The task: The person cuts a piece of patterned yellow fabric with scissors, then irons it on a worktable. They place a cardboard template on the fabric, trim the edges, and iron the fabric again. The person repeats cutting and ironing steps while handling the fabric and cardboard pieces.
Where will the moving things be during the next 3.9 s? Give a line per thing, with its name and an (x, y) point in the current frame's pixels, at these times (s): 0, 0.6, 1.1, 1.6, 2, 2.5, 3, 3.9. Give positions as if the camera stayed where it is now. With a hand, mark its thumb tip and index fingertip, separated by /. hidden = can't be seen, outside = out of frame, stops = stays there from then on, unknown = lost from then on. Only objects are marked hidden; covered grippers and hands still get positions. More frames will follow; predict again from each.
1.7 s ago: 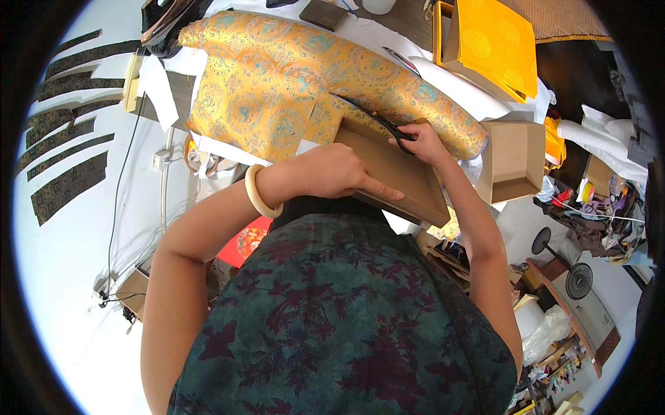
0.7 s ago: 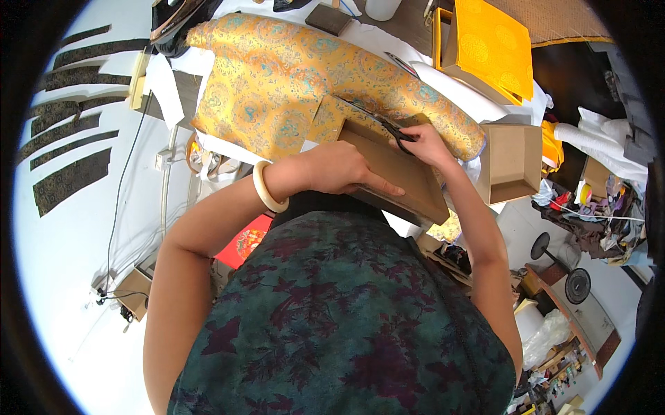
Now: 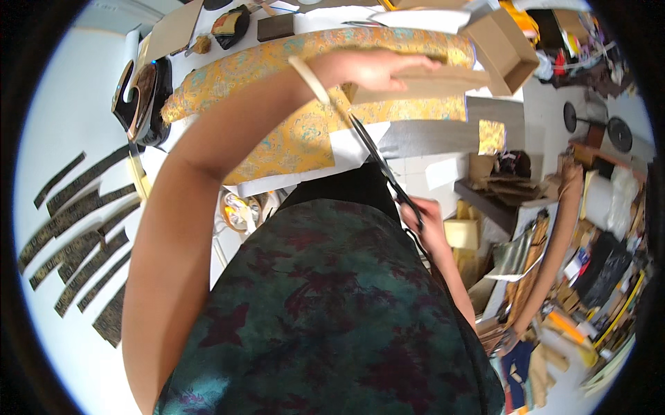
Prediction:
black scissors: (389, 176) (341, 146) (335, 138) (341, 148) (434, 179) (419, 132) (425, 133) (464, 164)
shallow brown cardboard tray: (418, 85) (415, 85) (415, 83) (418, 84) (418, 81) (432, 85) (428, 84) (414, 82)
long yellow patterned fabric strip: hidden (411, 111) (411, 111) (411, 111) (411, 111) (411, 111) (415, 108) (494, 123)
left hand: (403, 89)/(440, 68) (403, 79)/(433, 61) (404, 79)/(432, 61) (404, 80)/(436, 61) (394, 78)/(430, 57) (388, 94)/(426, 68) (391, 98)/(401, 71) (380, 93)/(383, 66)
right hand: (399, 208)/(394, 201) (337, 154)/(335, 162) (331, 149)/(328, 157) (336, 169)/(337, 164) (420, 199)/(433, 189) (423, 141)/(414, 128) (447, 106)/(460, 102) (442, 185)/(447, 174)

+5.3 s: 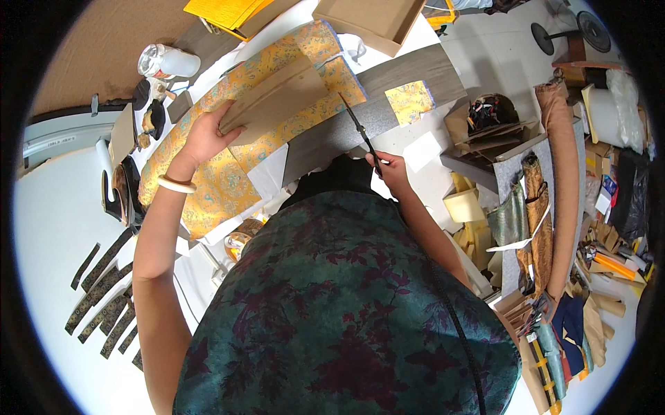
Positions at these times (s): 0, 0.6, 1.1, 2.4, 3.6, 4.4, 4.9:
black scissors: (362, 131) (354, 120) (351, 114) (385, 102) (403, 87) stops
shallow brown cardboard tray: (274, 101) (275, 99) (274, 100) (250, 113) (186, 172) stops
cordless iron: (118, 194) (118, 194) (118, 194) (118, 194) (118, 194) (118, 187) (212, 199)
left hand: (241, 130)/(236, 104) (240, 130)/(236, 104) (238, 130)/(234, 105) (219, 149)/(209, 135) (158, 165)/(151, 159) (110, 190)/(104, 188) (210, 216)/(202, 200)
right hand: (366, 155)/(365, 157) (359, 143)/(357, 144) (354, 135)/(353, 136) (402, 132)/(404, 115) (272, 176)/(266, 169) (274, 193)/(268, 184) (219, 216)/(201, 188)

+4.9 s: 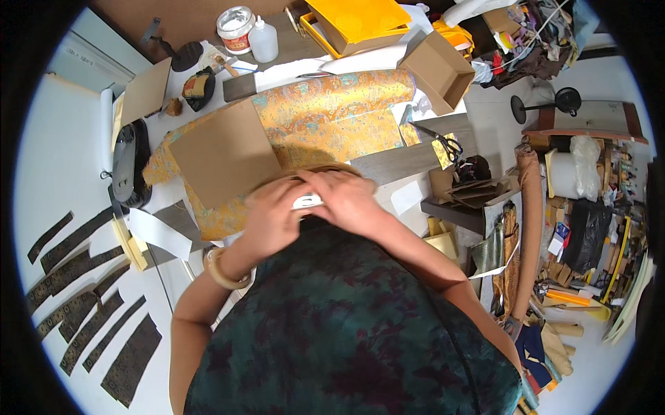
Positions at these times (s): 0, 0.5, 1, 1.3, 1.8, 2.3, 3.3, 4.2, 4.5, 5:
cordless iron: (310, 189) (405, 167) (423, 186) (432, 206) (445, 212) (448, 241) (434, 207) (379, 144) (379, 144) (386, 167)
long yellow patterned fabric strip: (343, 139) (343, 139) (343, 139) (343, 139) (343, 139) (343, 139) (357, 147) (349, 156) stops
narrow yellow fabric offcut: (409, 132) (409, 132) (409, 132) (410, 133) (424, 153) (442, 166) hidden hidden hidden hidden
left hand: (301, 206)/(311, 185) (334, 188)/(328, 167) (385, 140)/(379, 138) (396, 127)/(393, 132) (410, 160)/(411, 154) (432, 170)/(434, 168) (365, 171)/(369, 156) (341, 191)/(340, 172) stops
right hand: (310, 209)/(303, 172) (406, 169)/(418, 164) (429, 190)/(437, 188) (438, 209)/(444, 208) (450, 216)/(455, 218) (453, 245)/(456, 250) (438, 212)/(445, 209) (383, 153)/(389, 139) (382, 153)/(388, 139) (389, 177)/(396, 163)

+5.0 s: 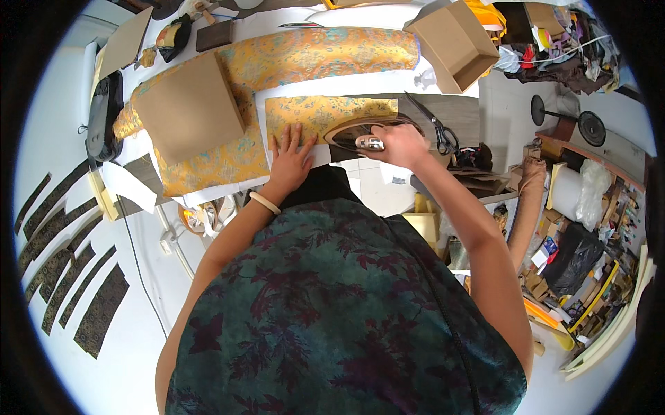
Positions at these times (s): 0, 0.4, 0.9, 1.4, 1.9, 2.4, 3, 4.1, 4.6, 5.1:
cordless iron: (367, 139) (372, 119) (372, 124) (336, 111) (300, 114) (294, 131) (299, 132) (278, 127) (291, 127) (309, 123)
left hand: (310, 158)/(315, 135) (310, 160)/(315, 134) (310, 161)/(315, 135) (302, 171)/(302, 143) (289, 171)/(284, 153) (268, 173)/(266, 159) (265, 168)/(264, 158) (257, 161)/(257, 149) (268, 154)/(268, 136) (287, 142)/(288, 119)
right hand: (366, 153)/(379, 138) (374, 132)/(387, 118) (370, 137)/(385, 124) (334, 119)/(352, 106) (294, 119)/(318, 111) (292, 143)/(309, 124) (292, 132)/(315, 122) (267, 127)/(288, 118) (281, 125)/(303, 113) (305, 123)/(326, 111)

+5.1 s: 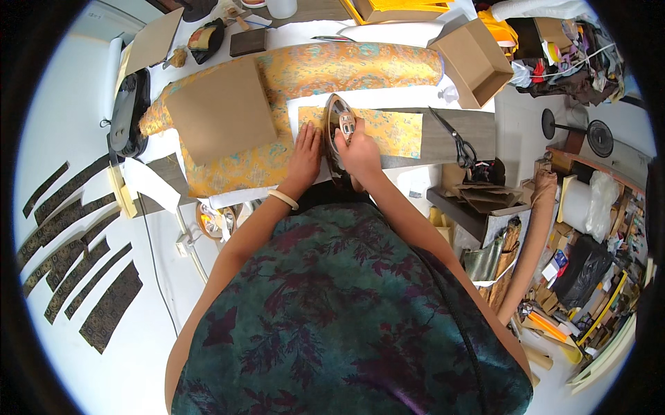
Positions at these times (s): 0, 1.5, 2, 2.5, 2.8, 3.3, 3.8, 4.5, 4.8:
cordless iron: (341, 133) (364, 133) (392, 138) (416, 142) (422, 143) (423, 143) (374, 110) (110, 134) (122, 116)
long yellow patterned fabric strip: (372, 132) (372, 132) (372, 132) (372, 132) (372, 132) (362, 134) (340, 144) (320, 141) (323, 141)
left hand: (316, 151)/(318, 129) (334, 152)/(333, 127) (335, 152)/(333, 128) (334, 153)/(333, 127) (323, 148)/(315, 126) (306, 141)/(297, 137) (307, 143)/(305, 145) (321, 155)/(321, 151) (324, 160)/(326, 157)
right hand: (337, 132)/(356, 122) (364, 130)/(381, 121) (395, 134)/(408, 124) (419, 133)/(432, 127) (426, 134)/(439, 130) (427, 136)/(440, 130) (390, 130)/(384, 91) (111, 104)/(105, 114) (113, 109)/(109, 102)

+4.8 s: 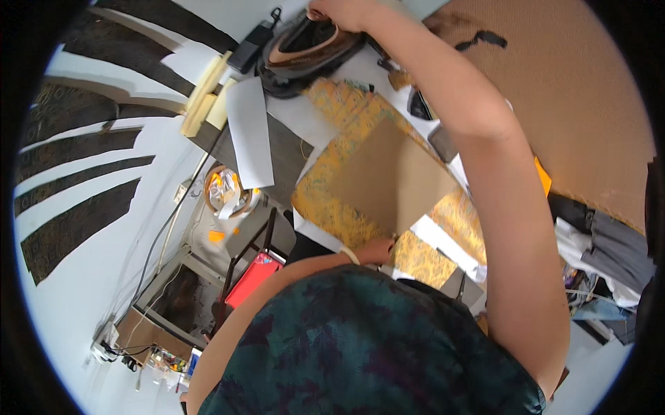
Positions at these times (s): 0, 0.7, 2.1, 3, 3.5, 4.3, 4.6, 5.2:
cordless iron: (308, 44) (315, 37) (315, 37) (315, 37) (315, 37) (315, 37) (308, 42) (481, 230)
long yellow patterned fabric strip: (424, 259) (426, 261) (424, 260) (445, 267) (421, 255) stops
left hand: (392, 253)/(391, 250) (375, 239)/(372, 237) (371, 236)/(370, 230) (427, 235)/(425, 229) (384, 231)/(383, 218) (338, 220)/(339, 214) (326, 236)/(329, 231) (382, 261)/(396, 251)
right hand: (314, 27)/(312, 11) (443, 276)/(447, 274) (434, 272)/(434, 273) (446, 276)/(454, 265) (448, 267)/(459, 260) (375, 68)/(370, 53) (322, 17)/(307, 6) (491, 250)/(508, 238)

